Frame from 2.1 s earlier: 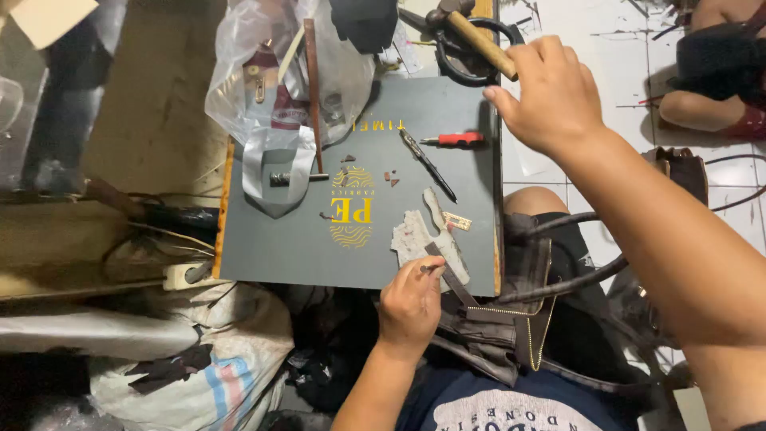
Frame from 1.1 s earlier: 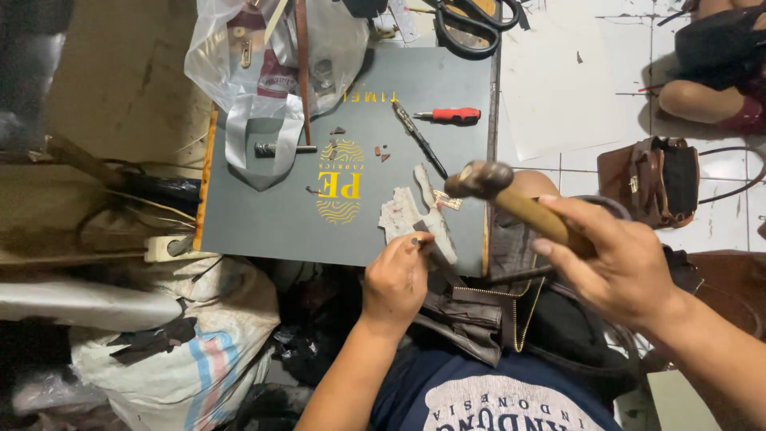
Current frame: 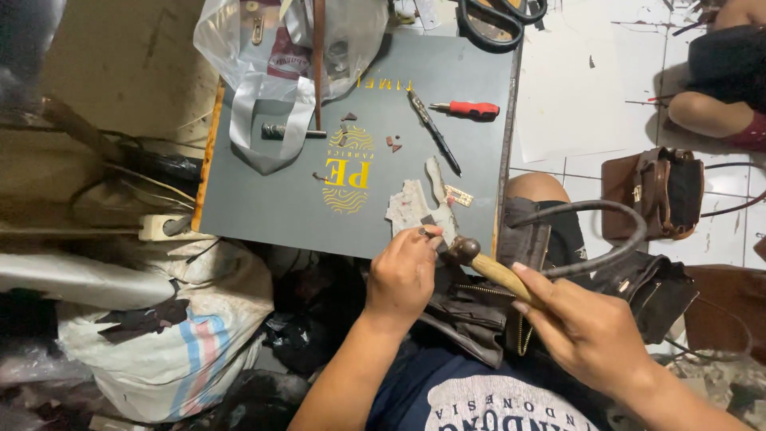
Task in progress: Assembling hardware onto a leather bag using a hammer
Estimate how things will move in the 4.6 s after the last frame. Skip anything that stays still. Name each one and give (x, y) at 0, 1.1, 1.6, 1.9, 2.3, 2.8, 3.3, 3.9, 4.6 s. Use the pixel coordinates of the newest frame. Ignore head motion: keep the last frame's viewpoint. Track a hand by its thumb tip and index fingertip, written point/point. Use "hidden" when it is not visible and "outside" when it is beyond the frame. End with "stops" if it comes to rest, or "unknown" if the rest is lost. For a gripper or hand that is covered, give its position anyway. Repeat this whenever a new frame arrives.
wooden-handled ball-peen hammer: (493, 271) (491, 269) (492, 268) (492, 268) (491, 268) (536, 265) (493, 256) (491, 264) (492, 267)
thin metal hole punch: (429, 236) (400, 234) (407, 234) (408, 233) (413, 233) (436, 238) (431, 240) (401, 227) (409, 234)
left hand: (430, 241)/(436, 238) (413, 233)/(419, 228) (421, 236)/(426, 231) (421, 235)/(426, 232) (424, 237)/(427, 231) (431, 242)/(436, 231) (431, 245)/(436, 234) (415, 237)/(418, 232) (421, 237)/(427, 233)
right hand: (524, 310)/(519, 266) (518, 301)/(514, 266) (517, 302)/(516, 267) (521, 303)/(518, 267) (518, 303)/(516, 267) (546, 303)/(561, 253) (538, 298)/(537, 251) (523, 304)/(516, 265) (523, 305)/(519, 266)

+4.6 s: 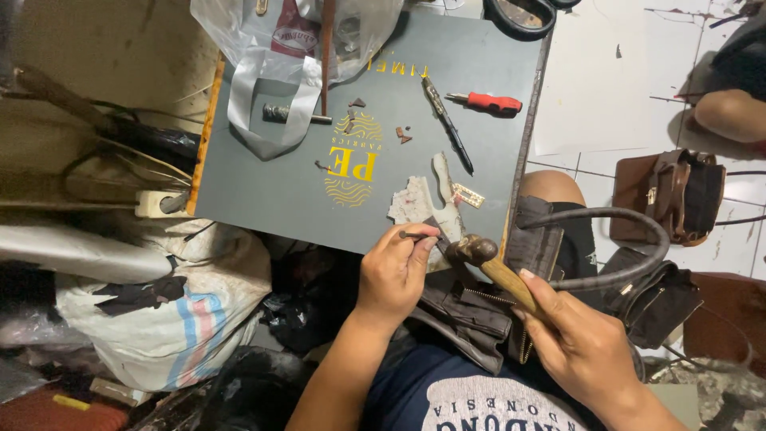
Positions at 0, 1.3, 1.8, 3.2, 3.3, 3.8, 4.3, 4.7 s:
wooden-handled ball-peen hammer: (500, 274) (569, 302) (501, 273) (500, 274) (500, 273) (527, 281) (521, 267) (502, 276)
thin metal hole punch: (415, 236) (443, 245) (428, 238) (416, 233) (418, 233) (438, 244) (438, 247) (416, 232)
right hand: (529, 315)/(529, 276) (569, 318)/(596, 289) (528, 314)/(528, 274) (526, 314)/(529, 275) (529, 314)/(529, 275) (543, 316)/(562, 274) (549, 312)/(558, 265) (525, 317)/(529, 277)

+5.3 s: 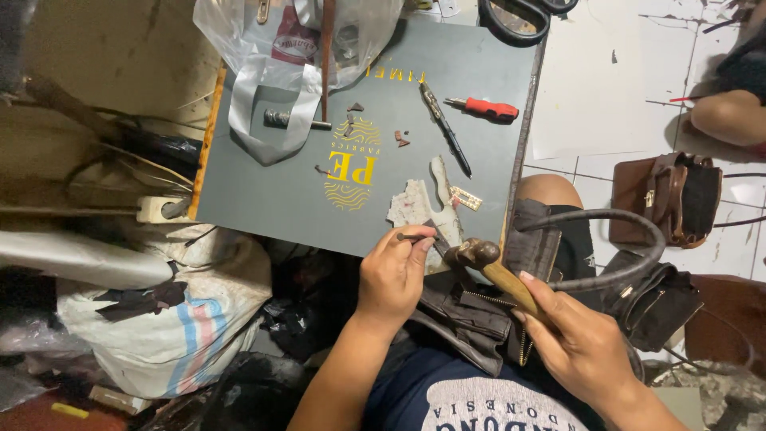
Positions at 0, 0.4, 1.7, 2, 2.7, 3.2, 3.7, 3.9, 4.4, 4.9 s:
wooden-handled ball-peen hammer: (500, 277) (500, 277) (518, 263) (501, 278) (501, 279) (502, 279) (502, 257) (546, 286) (503, 285) (504, 285)
thin metal hole punch: (412, 237) (413, 237) (433, 237) (412, 230) (411, 233) (420, 233) (436, 238) (438, 244) (413, 240) (409, 250)
right hand: (522, 317)/(526, 277) (523, 317)/(526, 277) (540, 313)/(550, 268) (525, 320)/(527, 282) (529, 322)/(527, 281) (525, 319)/(526, 277) (537, 305)/(545, 258) (553, 314)/(582, 276) (527, 327)/(531, 285) (527, 326)/(530, 285)

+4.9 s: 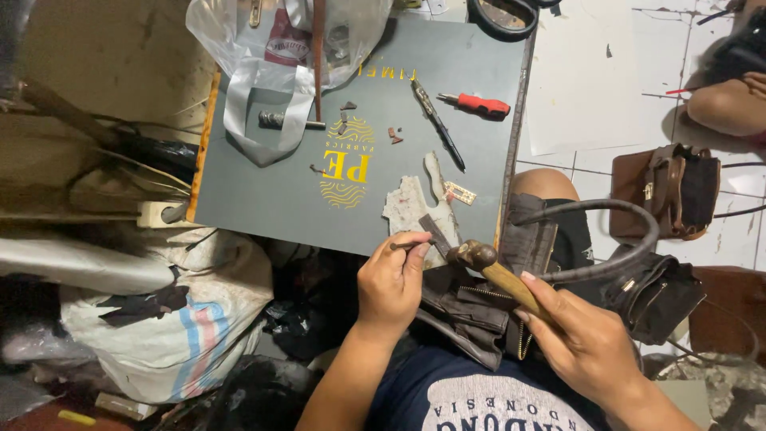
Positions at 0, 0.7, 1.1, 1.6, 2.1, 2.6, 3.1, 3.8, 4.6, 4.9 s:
wooden-handled ball-peen hammer: (500, 278) (502, 277) (502, 274) (485, 273) (506, 264) (495, 274) (493, 275) (495, 276) (495, 272) (513, 284)
thin metal hole punch: (405, 245) (405, 245) (416, 244) (426, 250) (428, 245) (412, 242) (364, 227) (397, 241) (415, 243) (424, 249)
left hand: (420, 246)/(425, 241) (421, 245)/(425, 240) (424, 245)/(429, 237) (421, 253)/(430, 243) (425, 246)/(433, 236) (422, 246)/(423, 247) (388, 235)/(391, 229) (413, 243)/(418, 241) (421, 244)/(425, 234) (418, 249)/(426, 236)
right hand: (524, 319)/(526, 277) (524, 317)/(527, 276) (526, 316)/(529, 274) (525, 317)/(530, 269) (530, 309)/(537, 265) (526, 312)/(522, 274) (527, 310)/(522, 276) (527, 311)/(522, 275) (522, 311)/(523, 269) (524, 315)/(537, 271)

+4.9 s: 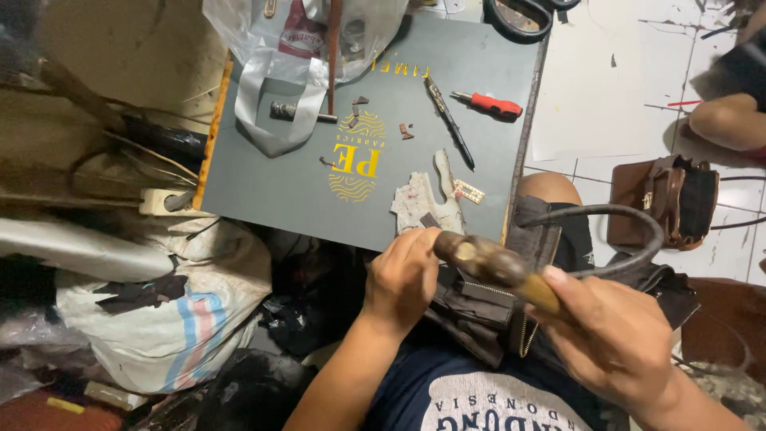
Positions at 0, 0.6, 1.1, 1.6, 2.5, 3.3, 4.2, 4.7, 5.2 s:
wooden-handled ball-peen hammer: (524, 283) (508, 265) (497, 274) (500, 271) (553, 280) (493, 265) (498, 267) (528, 258) (498, 261)
thin metal hole punch: (434, 245) (432, 244) (402, 225) (408, 236) (439, 241) (423, 234) (412, 233) (437, 239) (435, 239)
left hand: (428, 246)/(437, 233) (431, 250)/(438, 236) (417, 232)/(421, 230) (423, 236)/(427, 235) (429, 243)/(437, 232) (430, 239)/(431, 235) (423, 237)/(428, 230) (430, 240)/(439, 229) (428, 245)/(440, 230)
right hand: (533, 313)/(549, 270) (530, 311)/(536, 268) (525, 310)/(522, 274) (524, 311)/(525, 272) (547, 310)/(572, 266) (523, 305)/(520, 266) (521, 305)/(522, 266) (539, 303)/(557, 258) (540, 309)/(552, 260)

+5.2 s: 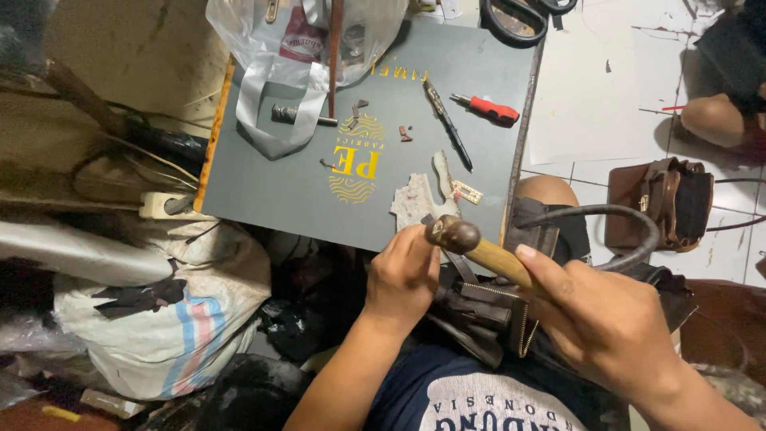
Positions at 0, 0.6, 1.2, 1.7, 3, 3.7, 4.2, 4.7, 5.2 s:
wooden-handled ball-peen hammer: (494, 257) (491, 263) (495, 265) (509, 249) (502, 274) (505, 273) (503, 264) (502, 239) (495, 255)
thin metal hole punch: (432, 238) (403, 225) (407, 228) (426, 232) (409, 218) (413, 215) (422, 219) (433, 226) (428, 225)
left hand: (426, 243)/(436, 229) (414, 231)/(420, 230) (419, 232)/(424, 228) (426, 236)/(433, 227) (421, 227)/(426, 215) (422, 223)/(427, 222) (425, 227)/(432, 224) stops
right hand: (537, 303)/(547, 255) (518, 301)/(517, 262) (516, 300)/(517, 261) (531, 296)/(543, 251) (523, 314)/(526, 271) (524, 311)/(529, 270) (525, 304)/(528, 260) (536, 284)/(548, 235) (523, 297)/(527, 253)

